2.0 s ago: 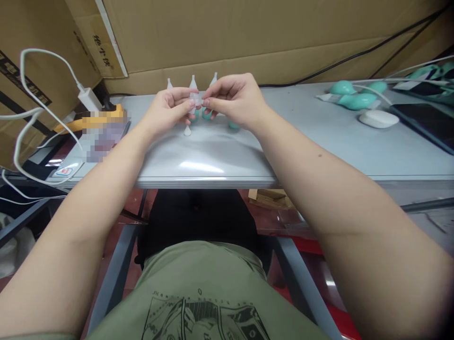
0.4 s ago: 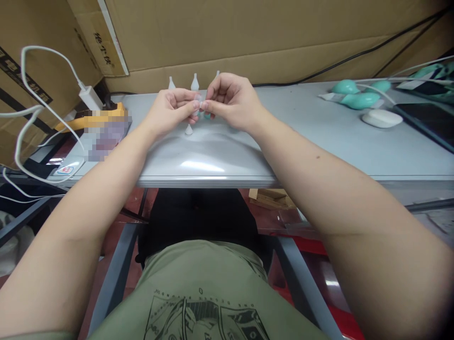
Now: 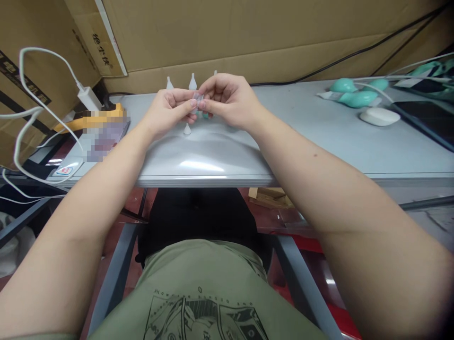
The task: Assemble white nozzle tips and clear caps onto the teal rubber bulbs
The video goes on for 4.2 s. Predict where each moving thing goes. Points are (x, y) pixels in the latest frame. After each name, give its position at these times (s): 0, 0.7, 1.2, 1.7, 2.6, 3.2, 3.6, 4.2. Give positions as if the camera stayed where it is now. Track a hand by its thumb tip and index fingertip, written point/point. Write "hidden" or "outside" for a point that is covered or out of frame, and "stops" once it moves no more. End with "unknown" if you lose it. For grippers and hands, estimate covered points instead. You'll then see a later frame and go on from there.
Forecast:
teal rubber bulb: (234, 125) (234, 125) (234, 125) (234, 125) (234, 125) (227, 117) (194, 109) (184, 104)
clear plastic cap: (198, 100) (198, 103) (198, 108) (197, 107) (234, 80) (217, 102) (197, 94) (205, 114)
left hand: (206, 103)/(200, 99) (204, 99)/(200, 100) (199, 107)/(196, 104) (195, 109)/(195, 100) (192, 99)/(187, 106) (197, 107)/(190, 108) (210, 113)/(199, 117) (192, 103)/(187, 101)
right hand: (185, 110)/(198, 98) (187, 111)/(196, 101) (187, 115)/(195, 108) (190, 116)/(198, 109) (226, 87)/(232, 85) (208, 106)/(217, 101) (184, 102)/(200, 93) (195, 123)/(206, 112)

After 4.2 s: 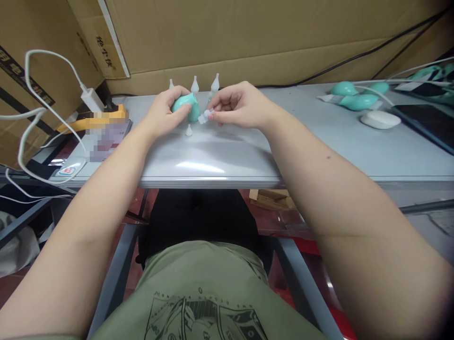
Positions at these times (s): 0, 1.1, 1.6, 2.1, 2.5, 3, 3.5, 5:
teal rubber bulb: (185, 106) (187, 111) (186, 111) (187, 108) (188, 113) (190, 115) (191, 116) (176, 107)
clear plastic cap: (206, 116) (203, 107) (203, 108) (203, 106) (204, 111) (204, 115) (204, 116) (187, 98)
white nozzle tip: (189, 131) (189, 131) (189, 131) (189, 131) (189, 131) (189, 131) (189, 131) (200, 133)
left hand: (193, 105)/(188, 103) (196, 116)/(192, 111) (198, 110)/(195, 109) (199, 110)/(197, 105) (197, 116)/(198, 112) (196, 120)/(197, 115) (198, 122)/(198, 116) (194, 105)/(186, 104)
right hand: (196, 125)/(207, 114) (194, 116)/(209, 104) (190, 112)/(209, 105) (188, 116)/(210, 104) (190, 122)/(211, 111) (191, 125)/(210, 114) (190, 126)/(208, 114) (202, 137)/(199, 136)

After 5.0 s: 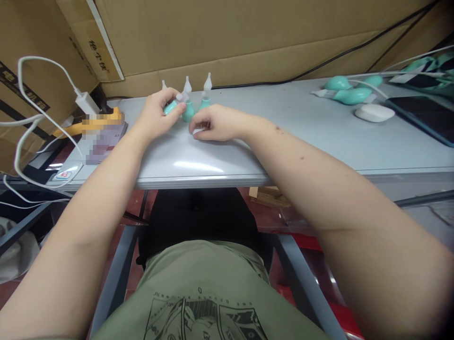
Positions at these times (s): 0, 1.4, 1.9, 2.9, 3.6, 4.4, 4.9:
teal rubber bulb: (171, 108) (180, 114) (180, 115) (180, 115) (181, 115) (183, 118) (184, 115)
clear plastic cap: (182, 98) (192, 108) (193, 110) (193, 110) (194, 111) (196, 112) (199, 112)
white nozzle tip: (196, 132) (202, 103) (201, 106) stops
left hand: (188, 105)/(181, 105) (197, 115)/(192, 114) (198, 114)/(195, 116) (198, 113)/(195, 116) (200, 113)/(196, 116) (198, 117)/(195, 116) (196, 118)/(197, 114)
right hand: (198, 137)/(195, 136) (196, 120)/(199, 106) (193, 117)/(199, 108) (195, 121)/(198, 109) (195, 121)/(195, 112) (193, 117)/(202, 123) (191, 115)/(203, 122)

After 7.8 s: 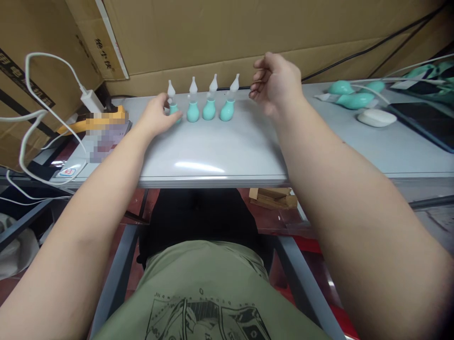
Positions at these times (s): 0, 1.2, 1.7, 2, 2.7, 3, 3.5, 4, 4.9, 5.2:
white nozzle tip: (171, 89) (219, 92) (190, 104) (193, 101) (191, 90) (186, 110) (180, 137) stops
clear plastic cap: (172, 100) (206, 104) (186, 119) (189, 113) (180, 97) (168, 99) (171, 123) (173, 133) stops
teal rubber bulb: (192, 112) (192, 112) (192, 112) (192, 112) (192, 112) (192, 112) (192, 112) (192, 112) (185, 115) (192, 125)
white nozzle tip: (193, 86) (193, 86) (193, 86) (193, 86) (193, 86) (193, 86) (193, 86) (196, 85) (214, 66) (199, 98)
clear plastic cap: (193, 98) (193, 98) (193, 98) (193, 98) (193, 98) (193, 98) (193, 98) (196, 94) (203, 86) (201, 94)
left hand: (182, 112)/(170, 105) (183, 104)/(179, 108) (184, 119)/(177, 114) (177, 107)/(177, 100) (188, 101)/(188, 93) (184, 104)/(171, 101) (186, 132)/(173, 126) (184, 103)/(174, 103) (185, 90)/(183, 95) (192, 105)/(192, 111)
right hand: (254, 60)/(256, 66) (202, 91)/(212, 93) (186, 118)/(187, 110) (180, 113)/(191, 107) (182, 98)/(189, 98) (181, 138)/(185, 138) (191, 97)/(202, 93) (179, 95)/(193, 91) (194, 68)/(209, 74) (187, 100)/(196, 100)

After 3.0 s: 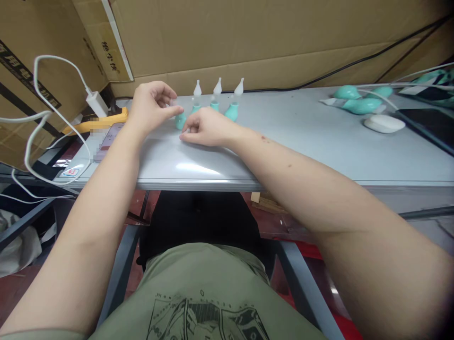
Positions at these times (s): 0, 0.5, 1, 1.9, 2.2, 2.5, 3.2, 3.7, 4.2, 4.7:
white nozzle tip: (190, 112) (183, 139) stops
clear plastic cap: (172, 102) (174, 126) (176, 136) (176, 136) (176, 136) (176, 136) (176, 136) (176, 136) (176, 136) hidden
teal rubber bulb: (195, 109) (195, 109) (195, 109) (189, 118) (195, 128) (193, 131) (193, 121) (195, 117) (199, 113) (199, 113)
white nozzle tip: (197, 89) (197, 89) (201, 88) (219, 70) (203, 101) (200, 110) hidden hidden (212, 89) (214, 87)
clear plastic cap: (196, 100) (196, 100) (200, 97) (207, 89) (205, 97) (204, 104) (201, 117) (195, 121) (199, 112) (203, 102)
left hand: (187, 107)/(175, 103) (189, 135)/(176, 128) (187, 105)/(178, 105) (189, 93)/(186, 98) (196, 107)/(195, 114) (181, 100)/(187, 101) (181, 89)/(182, 95) (184, 94)/(185, 97) (203, 94)/(200, 86) (209, 101)/(203, 111)
right hand: (183, 140)/(187, 140) (195, 100)/(206, 96) (183, 98)/(197, 94) (198, 71)/(213, 77) (191, 103)/(200, 103) (193, 116)/(200, 115) (201, 126)/(203, 115) (174, 132)/(198, 122) (179, 79)/(209, 95) (189, 85)/(213, 91)

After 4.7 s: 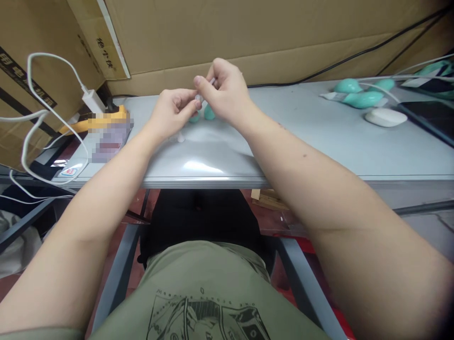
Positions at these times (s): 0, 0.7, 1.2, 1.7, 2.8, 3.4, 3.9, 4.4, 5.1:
white nozzle tip: (211, 83) (199, 130) stops
clear plastic cap: (200, 98) (192, 113) (200, 122) hidden (194, 129) (187, 129) stops
teal rubber bulb: (209, 112) (209, 112) (209, 112) (209, 112) (219, 98) (220, 100) (213, 98) (219, 80) (219, 95)
white nozzle tip with clear cap: (215, 84) (215, 84) (215, 84) (216, 87) (227, 69) (225, 72) (224, 69) (238, 60) (250, 47)
left hand: (207, 97)/(201, 107) (196, 116)/(199, 112) (195, 125)/(204, 121) (200, 116)/(200, 123) (188, 159)/(184, 151) (178, 133)/(187, 129) (198, 110)/(202, 93) (222, 85)/(223, 85) (220, 102)/(226, 95)
right hand: (186, 81)/(210, 87) (200, 138)/(201, 129) (208, 93)/(213, 77) (204, 104)/(207, 84) (184, 107)/(185, 65) (160, 102)/(163, 49) (188, 89)/(201, 74) (208, 37)/(227, 60) (234, 45)/(243, 52)

